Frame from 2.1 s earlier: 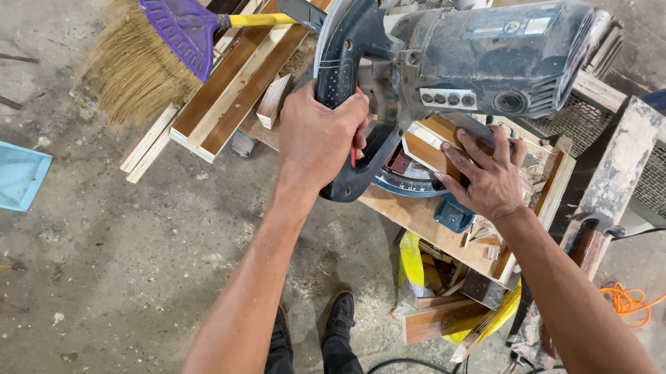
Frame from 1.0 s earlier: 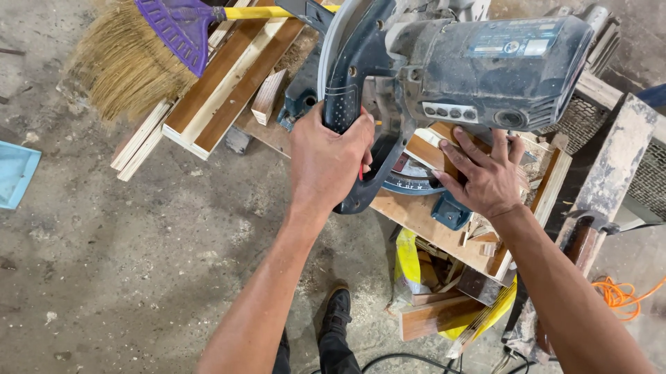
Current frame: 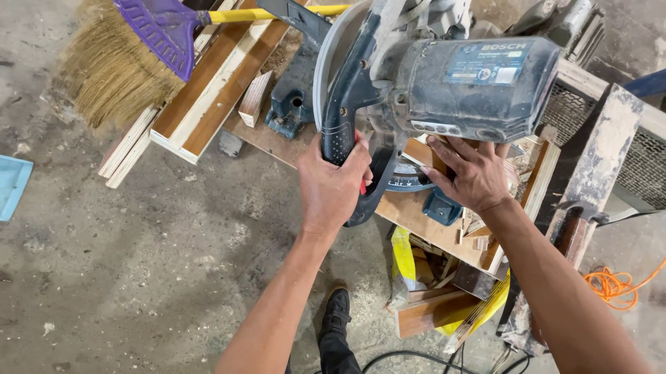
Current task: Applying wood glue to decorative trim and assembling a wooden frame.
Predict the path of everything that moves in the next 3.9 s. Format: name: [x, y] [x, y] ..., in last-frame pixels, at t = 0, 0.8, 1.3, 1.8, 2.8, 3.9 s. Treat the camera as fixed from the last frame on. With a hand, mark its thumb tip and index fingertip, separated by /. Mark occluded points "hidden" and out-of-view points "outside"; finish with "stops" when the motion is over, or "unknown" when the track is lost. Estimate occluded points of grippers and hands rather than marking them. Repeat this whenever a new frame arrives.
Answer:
blue-grey Bosch miter saw: [404, 108] [382, 107] [380, 114] [388, 94] [423, 96] [447, 98]
short mitered brown trim piece with pale center strip: [437, 159] [482, 203] [477, 206] [462, 174] [465, 162] [470, 165]
left hand: [367, 143]/[363, 143] [333, 132]/[328, 127] [335, 122]/[335, 124] [336, 106]/[335, 106] [366, 116]/[362, 115] [395, 108]/[392, 105]
right hand: [425, 170]/[429, 140] [461, 225]/[493, 174] [488, 180]/[503, 197] [457, 205]/[473, 169] [464, 195]/[468, 164] [469, 200]/[473, 167]

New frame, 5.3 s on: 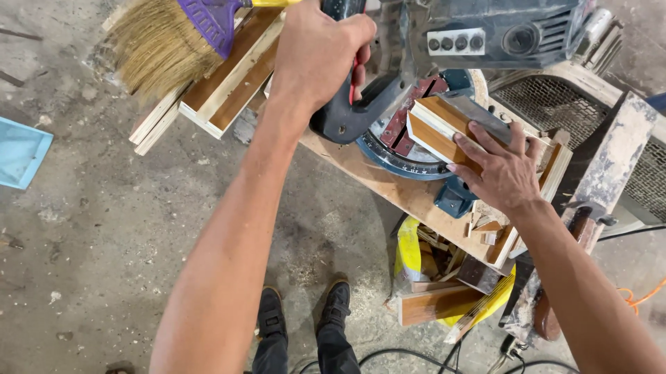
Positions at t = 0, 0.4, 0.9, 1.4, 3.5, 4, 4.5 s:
blue-grey Bosch miter saw: [418, 36] [418, 46] [417, 50] [422, 60] [489, 120] hidden hidden
short mitered brown trim piece with pale center strip: [458, 137] [454, 132] [452, 131] [453, 133] [491, 241] outside outside
left hand: [364, 31]/[362, 45] [369, 52]/[366, 67] [372, 57]/[369, 71] [376, 71]/[373, 78] unknown
right hand: [451, 172]/[456, 139] [450, 168]/[454, 134] [449, 167]/[453, 134] [449, 167]/[452, 134] [470, 264]/[498, 238] outside outside

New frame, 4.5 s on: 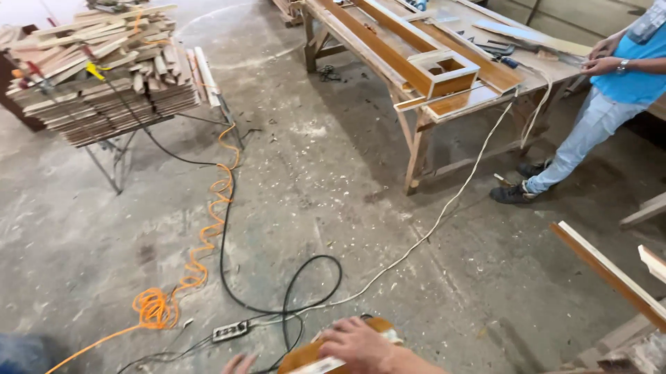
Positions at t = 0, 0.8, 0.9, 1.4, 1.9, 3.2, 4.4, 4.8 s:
short mitered brown trim piece with pale center strip: [333, 355] [294, 166] [283, 149] [280, 61] [282, 35] outside [336, 8] [336, 8]
left hand: [262, 346]/[273, 334] [284, 179]/[284, 175] [278, 159]/[276, 155] [281, 65]/[278, 68] [282, 40]/[279, 41] outside [332, 3]/[334, 7] [332, 2]/[335, 7]
right hand: [339, 369]/[328, 353] [306, 164]/[300, 160] [334, 167]/[328, 163] [359, 124]/[358, 117] [314, 68]/[312, 63] [331, 1]/[331, 5] [339, 11]/[339, 14] [339, 10]/[340, 13]

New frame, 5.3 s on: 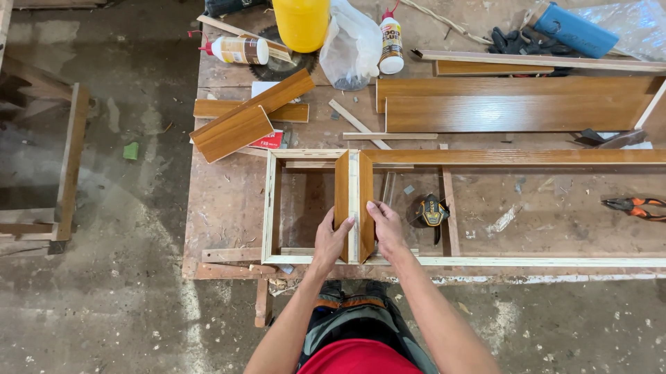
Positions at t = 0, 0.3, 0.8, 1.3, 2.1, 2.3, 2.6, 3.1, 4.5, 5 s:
short mitered brown trim piece with pale center strip: [354, 207] [354, 207] [359, 199] [358, 201] [358, 205] [357, 204] [361, 205] [360, 204] [366, 208] [366, 215]
left hand: [352, 218]/[347, 205] [352, 218]/[347, 206] [357, 211]/[350, 199] [358, 213]/[352, 202] [358, 215]/[341, 202] [362, 186]/[346, 160] [377, 175]/[367, 149] [378, 176]/[367, 148] [384, 173]/[357, 143] [385, 179]/[361, 150]
right hand: [370, 204]/[365, 202] [370, 205]/[366, 203] [366, 224]/[367, 214] [366, 252]/[370, 233] [362, 267]/[373, 243] [364, 265]/[374, 243] [367, 263]/[374, 243] [366, 265]/[375, 247] [372, 260]/[378, 250] [374, 268]/[381, 253]

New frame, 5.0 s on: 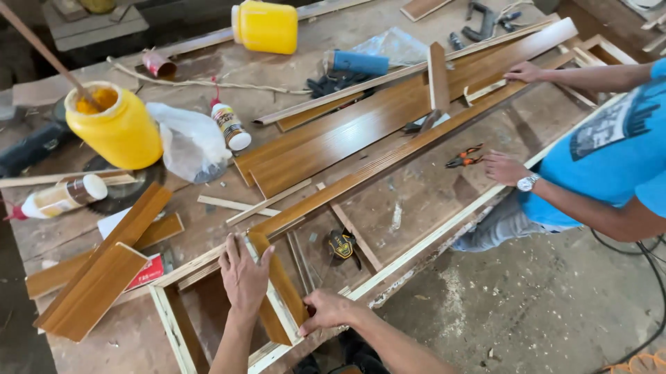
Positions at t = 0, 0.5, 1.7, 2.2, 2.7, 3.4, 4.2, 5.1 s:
short mitered brown trim piece with pale center strip: [273, 291] [266, 286] hidden [259, 273] [255, 292] [333, 367] [358, 367] [360, 362]
wood glue bottle with red nozzle: [62, 197] [62, 197] [57, 180] [105, 146] [371, 173] [424, 207] [424, 242] [425, 237]
right hand: [305, 335]/[307, 315] [296, 329]/[299, 315] [86, 192]/[60, 160] [138, 157]/[123, 126] [378, 161]/[370, 154] [420, 219]/[413, 173] [418, 272]/[406, 204] [422, 260]/[409, 199]

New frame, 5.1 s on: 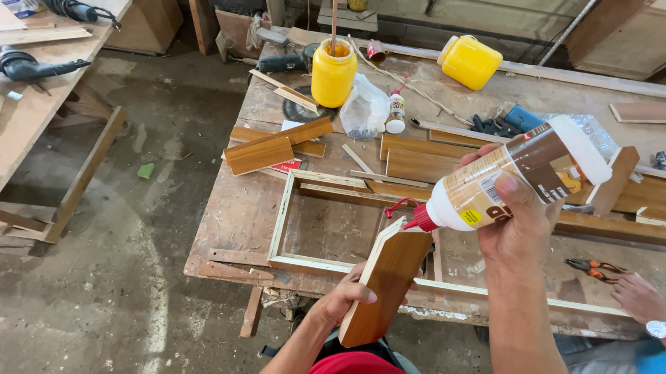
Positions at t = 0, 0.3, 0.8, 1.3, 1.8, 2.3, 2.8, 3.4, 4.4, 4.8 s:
short mitered brown trim piece with pale center strip: [385, 283] [386, 283] [386, 283] [386, 283] [387, 284] [388, 287] [391, 288] [381, 288] [314, 245] [335, 244]
wood glue bottle with red nozzle: [512, 178] [513, 177] [514, 175] [514, 176] [518, 174] [520, 181] [526, 183] [543, 195] [514, 234] [490, 232]
left hand: [368, 298]/[411, 265] [369, 298]/[411, 266] [370, 297]/[411, 262] [370, 298]/[413, 262] [372, 299]/[413, 261] [372, 303]/[413, 268] [376, 304]/[416, 267] [368, 305]/[400, 273] [332, 244]/[319, 222] [431, 258]/[433, 246]
right hand: [501, 182]/[516, 146] [501, 180]/[516, 143] [502, 178]/[513, 148] [497, 179]/[515, 147] [503, 179]/[519, 147] [509, 185]/[523, 154] [515, 185]/[529, 152] [558, 192]/[548, 166] [560, 228]/[533, 216] [533, 223]/[507, 214]

